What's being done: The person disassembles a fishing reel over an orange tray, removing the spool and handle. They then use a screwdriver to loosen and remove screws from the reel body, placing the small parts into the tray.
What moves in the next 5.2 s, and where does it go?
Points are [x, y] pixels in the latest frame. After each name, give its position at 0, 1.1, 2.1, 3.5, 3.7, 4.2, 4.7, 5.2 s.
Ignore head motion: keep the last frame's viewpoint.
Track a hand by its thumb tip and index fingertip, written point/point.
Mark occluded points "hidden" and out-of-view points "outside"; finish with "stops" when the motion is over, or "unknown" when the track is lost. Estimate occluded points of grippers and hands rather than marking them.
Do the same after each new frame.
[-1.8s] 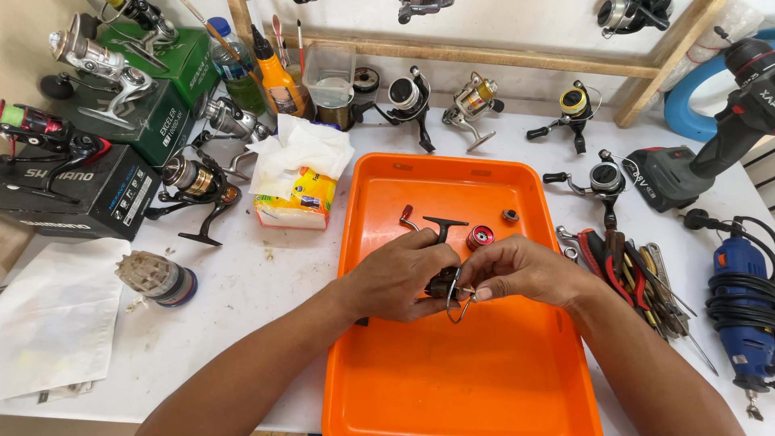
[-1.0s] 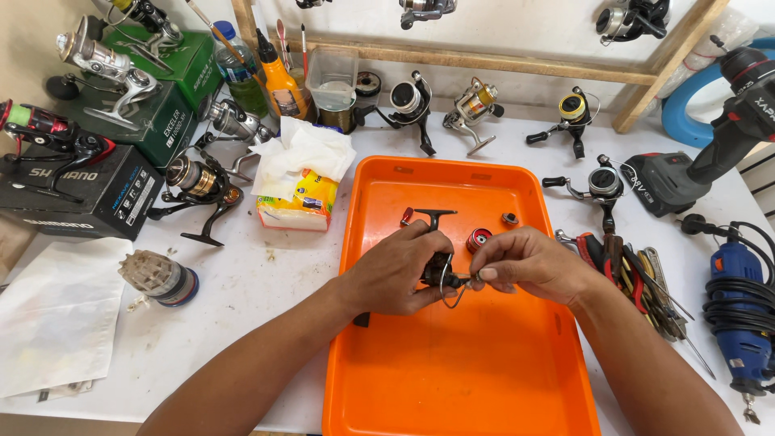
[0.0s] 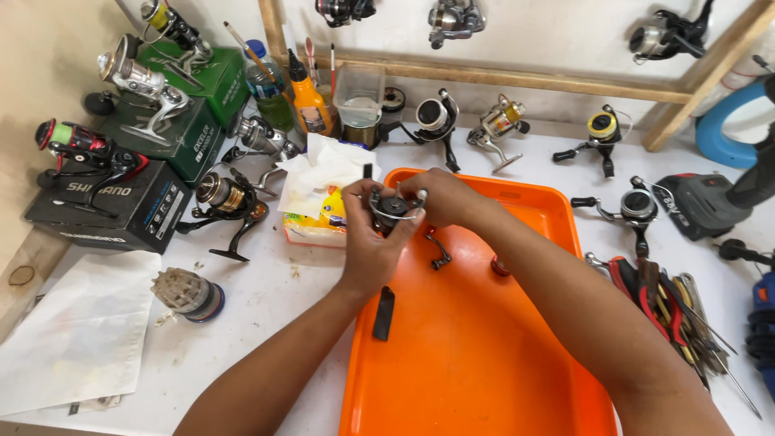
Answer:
black spinning reel body: [390, 208] [437, 249] [399, 209] [380, 195] [376, 197] [390, 207] [422, 233] [451, 263]
left hand: [418, 212]/[378, 184] [470, 261]/[430, 234] [430, 211]/[393, 174] [410, 196]/[376, 162] [407, 198]/[371, 165] [418, 209]/[385, 170] [452, 246]/[427, 195] [479, 286]/[465, 225]
right hand: [412, 210]/[406, 210] [498, 257]/[470, 222] [485, 265]/[481, 256] [429, 221]/[433, 215] [410, 222]/[410, 210] [412, 223]/[403, 215] [454, 202]/[455, 206] [489, 286]/[479, 253]

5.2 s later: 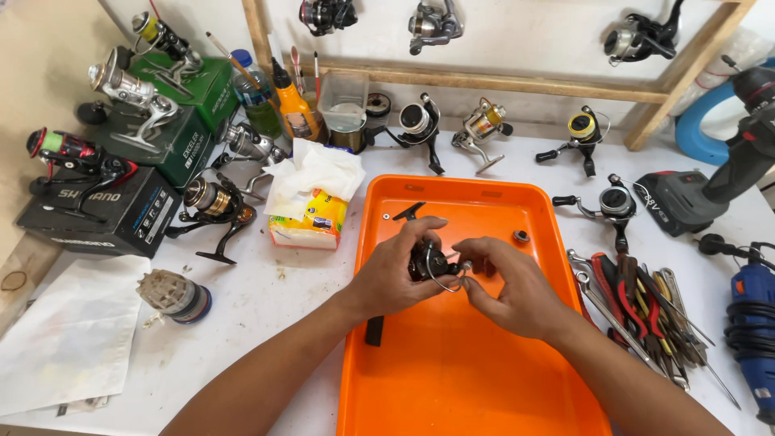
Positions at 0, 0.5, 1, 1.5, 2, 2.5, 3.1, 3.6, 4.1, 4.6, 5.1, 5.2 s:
black spinning reel body: [429, 260] [439, 260] [440, 252] [437, 249] [446, 256] [444, 256] [448, 260] [446, 257] [445, 258] [447, 266] [444, 275] [445, 274]
left hand: [454, 282]/[440, 223] [459, 279]/[451, 216] [456, 269]/[430, 194] [445, 262]/[426, 195] [456, 269]/[453, 215] [452, 268]/[447, 217] [456, 274]/[459, 229] [452, 271]/[453, 221] [451, 270]/[453, 222] [446, 265]/[454, 217] [454, 301]/[453, 219] [452, 295]/[449, 216]
right hand: [467, 282]/[455, 250] [474, 267]/[470, 255] [490, 248]/[477, 254] [484, 251]/[477, 249] [460, 277]/[476, 240] [490, 241]/[475, 246] [485, 245]/[481, 235] [468, 272]/[477, 241] [487, 244]/[481, 243] [472, 292]/[465, 230] [460, 291]/[466, 244] [465, 286]/[471, 238]

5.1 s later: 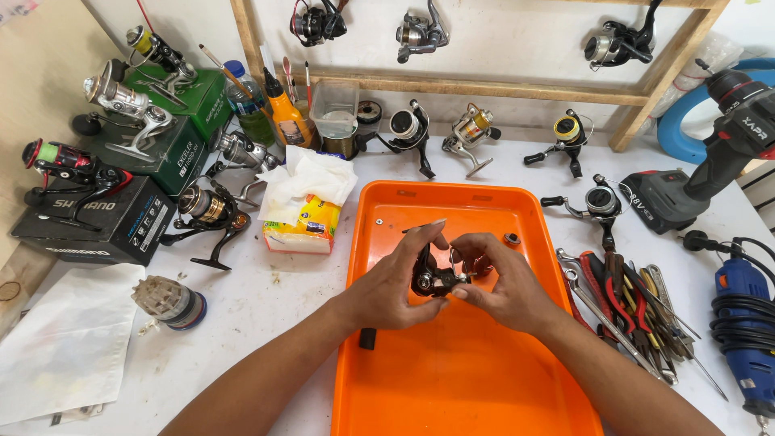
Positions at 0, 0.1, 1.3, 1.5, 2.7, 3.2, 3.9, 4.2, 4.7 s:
black spinning reel body: [434, 276] [434, 275] [434, 265] [430, 267] [434, 268] [438, 279] [408, 263] [404, 250] [424, 255]
left hand: [443, 302]/[440, 221] [441, 296]/[436, 218] [432, 278]/[416, 198] [427, 266]/[418, 198] [452, 287]/[448, 259] [463, 300]/[454, 264] [400, 259]/[424, 247] [400, 231]/[414, 229] [431, 280]/[435, 243]
right hand: [450, 292]/[454, 245] [454, 287]/[460, 240] [465, 258]/[461, 230] [451, 288]/[450, 234] [443, 310]/[449, 245] [445, 314]/[448, 253] [474, 250]/[478, 238] [478, 239]/[476, 253] [482, 244]/[470, 237]

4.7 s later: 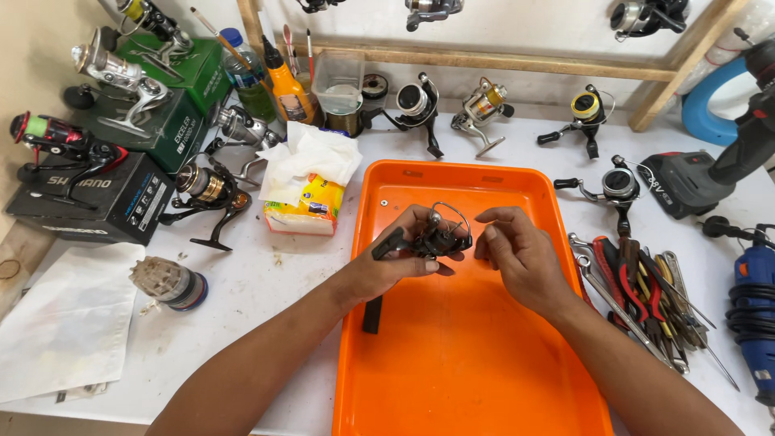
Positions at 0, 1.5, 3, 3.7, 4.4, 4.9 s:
black spinning reel body: [431, 240] [428, 251] [429, 233] [432, 247] [419, 265] [420, 264]
silver offset ring wrench: [626, 311] [626, 311] [626, 311] [624, 319] [600, 256] [510, 272]
left hand: [439, 265]/[443, 227] [423, 218]/[444, 239] [439, 249]/[442, 221] [436, 265]/[438, 239] [417, 252]/[436, 249] [422, 240]/[438, 247]
right hand: [492, 228]/[480, 221] [457, 277]/[474, 286] [600, 223]/[604, 229] [611, 304]/[630, 313] [584, 257]/[570, 256] [482, 274]/[483, 277]

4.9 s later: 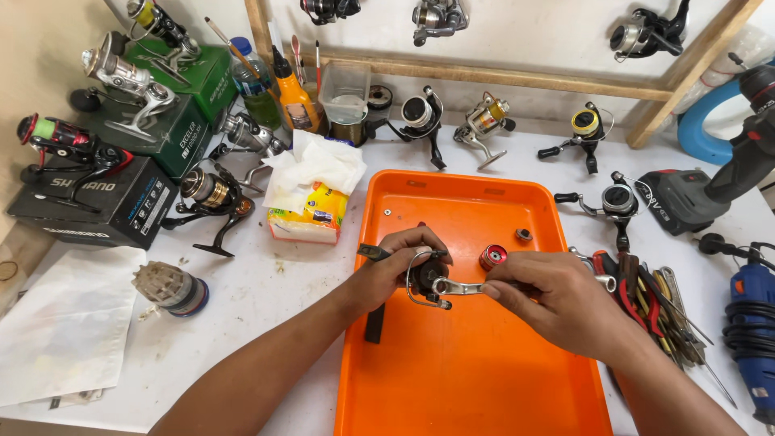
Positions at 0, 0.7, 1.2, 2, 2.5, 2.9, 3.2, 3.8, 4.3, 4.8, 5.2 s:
black spinning reel body: [425, 275] [418, 285] [417, 286] [422, 286] [423, 284] [422, 270] [427, 265] [430, 284] [428, 279] [425, 286] [430, 249]
silver offset ring wrench: [521, 287] [510, 311] [504, 327] [508, 313] [509, 308] [503, 303] [505, 303] [510, 302] [509, 303] [506, 303] [522, 258]
left hand: [428, 251]/[444, 258] [430, 254]/[440, 276] [434, 253]/[435, 276] [436, 249]/[440, 274] [434, 247]/[438, 272] [424, 237]/[434, 254] [425, 237]/[437, 247] [444, 247]/[455, 268] [438, 241]/[450, 256] [448, 251]/[457, 272] [444, 261]/[448, 225]
right hand: [488, 286]/[489, 289] [468, 303]/[476, 305] [462, 310]/[480, 320] [470, 300]/[479, 313] [471, 296]/[480, 313] [470, 287]/[479, 313] [474, 283]/[482, 310] [480, 288]/[484, 307] [477, 285]/[483, 306] [475, 288]/[479, 312] [507, 245]/[499, 276]

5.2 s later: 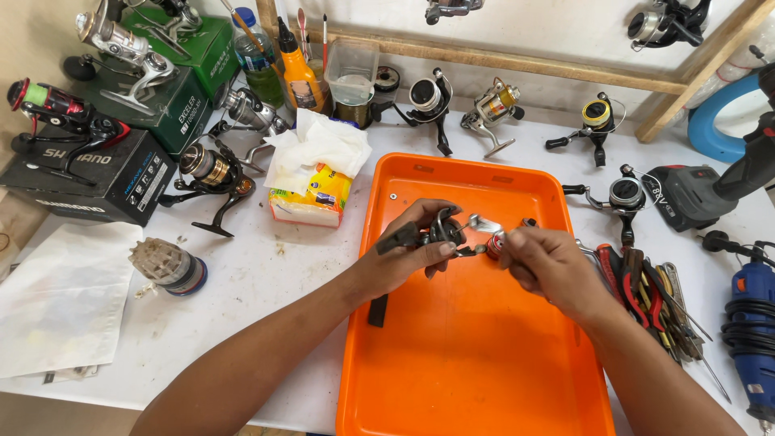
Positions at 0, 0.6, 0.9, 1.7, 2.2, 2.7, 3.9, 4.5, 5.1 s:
black spinning reel body: [436, 235] [439, 236] [437, 233] [444, 249] [447, 256] [449, 259] [456, 263] [453, 257] [453, 255]
silver offset ring wrench: [533, 246] [551, 248] [590, 244] [594, 288] [603, 285] stops
left hand: [450, 248]/[455, 211] [456, 252]/[458, 215] [455, 243]/[454, 210] [457, 269]/[456, 231] [466, 278]/[467, 235] [469, 278]/[469, 235] [478, 278]/[482, 244] [472, 270]/[476, 235] [474, 270]/[476, 233]
right hand: [514, 234]/[503, 265] [545, 215]/[548, 213] [585, 207]/[582, 210] [606, 257]/[608, 274] [501, 260]/[493, 248] [478, 265]/[480, 257] [474, 276]/[480, 260] [464, 291]/[478, 254] [465, 293]/[479, 252]

